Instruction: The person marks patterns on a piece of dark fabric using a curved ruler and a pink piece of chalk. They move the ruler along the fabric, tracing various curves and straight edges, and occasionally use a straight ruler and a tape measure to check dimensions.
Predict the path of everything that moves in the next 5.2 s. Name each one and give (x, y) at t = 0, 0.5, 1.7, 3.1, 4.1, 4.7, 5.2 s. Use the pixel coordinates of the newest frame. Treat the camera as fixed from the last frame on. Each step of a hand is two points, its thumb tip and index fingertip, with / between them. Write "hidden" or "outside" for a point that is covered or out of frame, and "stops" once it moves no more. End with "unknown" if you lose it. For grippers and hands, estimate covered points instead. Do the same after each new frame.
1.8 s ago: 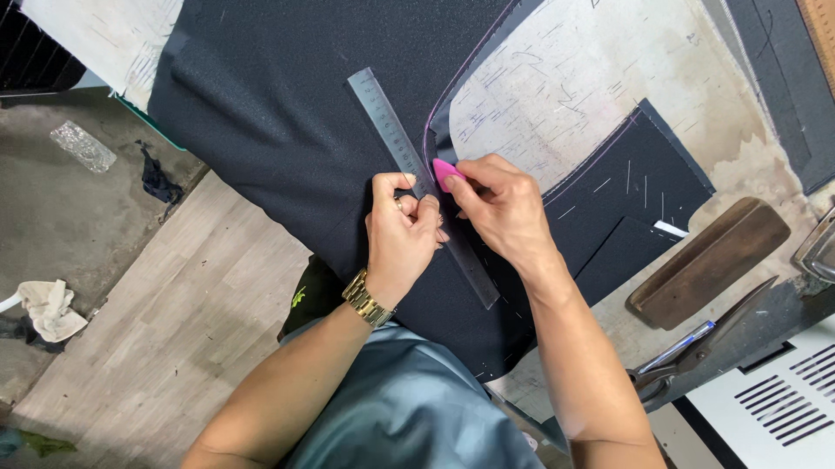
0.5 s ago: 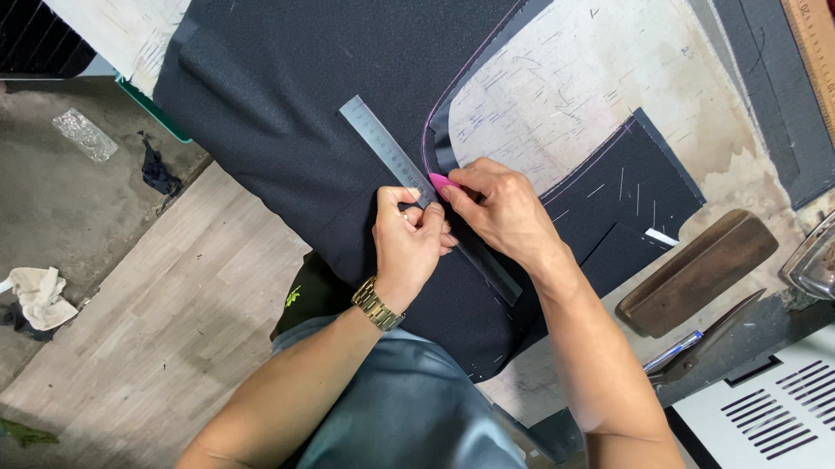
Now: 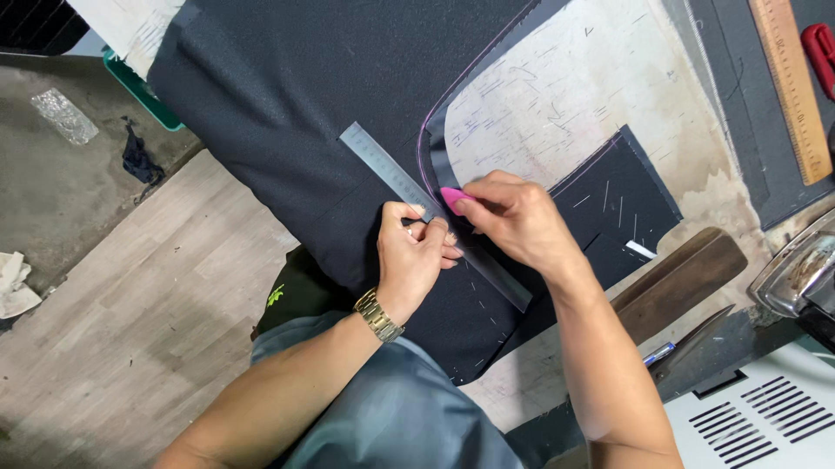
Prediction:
short steel ruler: (436, 216) (435, 216) (441, 224) outside outside stops
pink tailor's chalk: (454, 198) (442, 196) (446, 207) (564, 366) (502, 333) (546, 305) (547, 370)
left hand: (440, 221)/(425, 216) (439, 222)/(424, 216) (445, 227)/(431, 224) outside (341, 114)/(375, 60) (416, 76)/(449, 20) (357, 36)/outside
right hand: (457, 204)/(455, 195) (445, 203)/(440, 193) (455, 216)/(447, 207) (566, 369)/(566, 361) (498, 330)/(504, 324) (539, 308)/(543, 297) (553, 381)/(553, 387)

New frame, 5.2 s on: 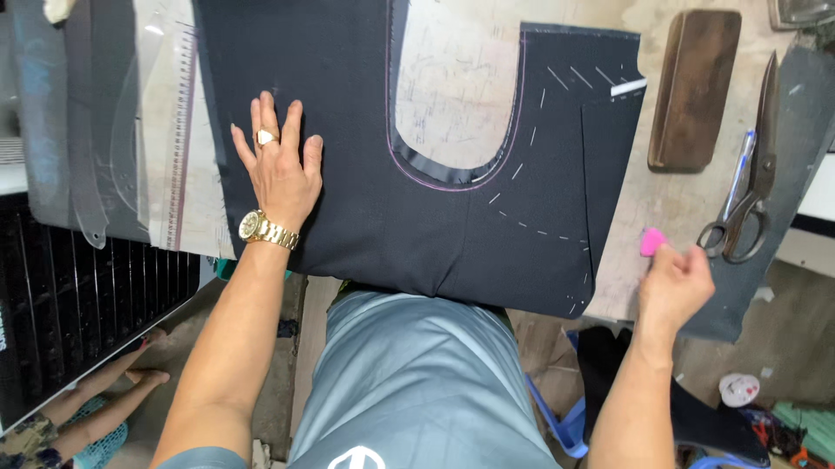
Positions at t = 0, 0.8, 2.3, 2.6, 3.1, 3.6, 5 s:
dark fabric garment piece: (417, 228) (434, 224) (322, 76) (388, 14) (409, 19) (394, 36) (403, 65)
left hand: (316, 139)/(298, 105) (405, 163)/(411, 149) (175, 132)/(159, 154) (231, 133)/(213, 118) (277, 154)/(260, 133) (199, 132)/(156, 94) (265, 151)/(260, 118)
right hand: (666, 246)/(670, 252) (597, 210)/(612, 210) outside (479, 185)/(486, 162) (479, 248)/(499, 230) (528, 184)/(543, 161) (481, 207)/(498, 196)

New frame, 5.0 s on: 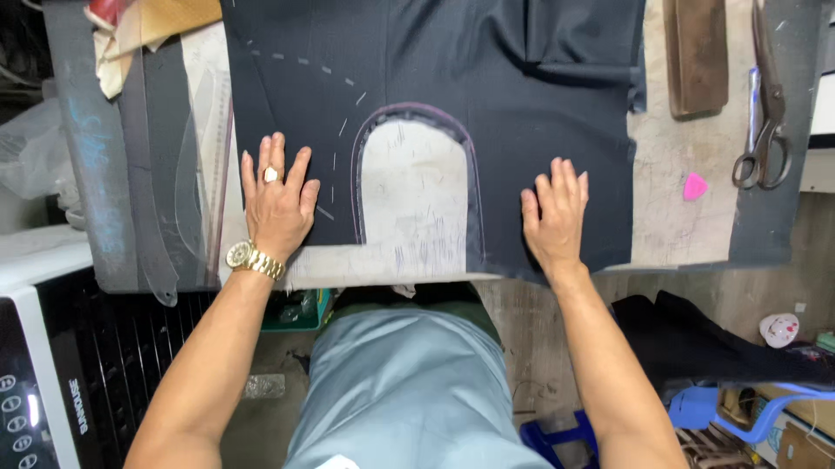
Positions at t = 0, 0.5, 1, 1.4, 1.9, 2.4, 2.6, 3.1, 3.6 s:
yellow and white tape measure: hidden hidden hidden hidden hidden hidden (378, 12) (386, 236) (279, 202)
left hand: (318, 177)/(309, 147) (310, 197)/(302, 168) (306, 174)/(293, 145) (275, 120)/(265, 90) unknown
right hand: (524, 188)/(537, 174) (541, 185)/(555, 175) (511, 159)/(527, 140) (513, 161)/(527, 137) (390, 125)/(392, 104) (564, 181)/(561, 105) (485, 292)/(466, 283) (600, 386)/(591, 383) (444, 319)/(439, 342)

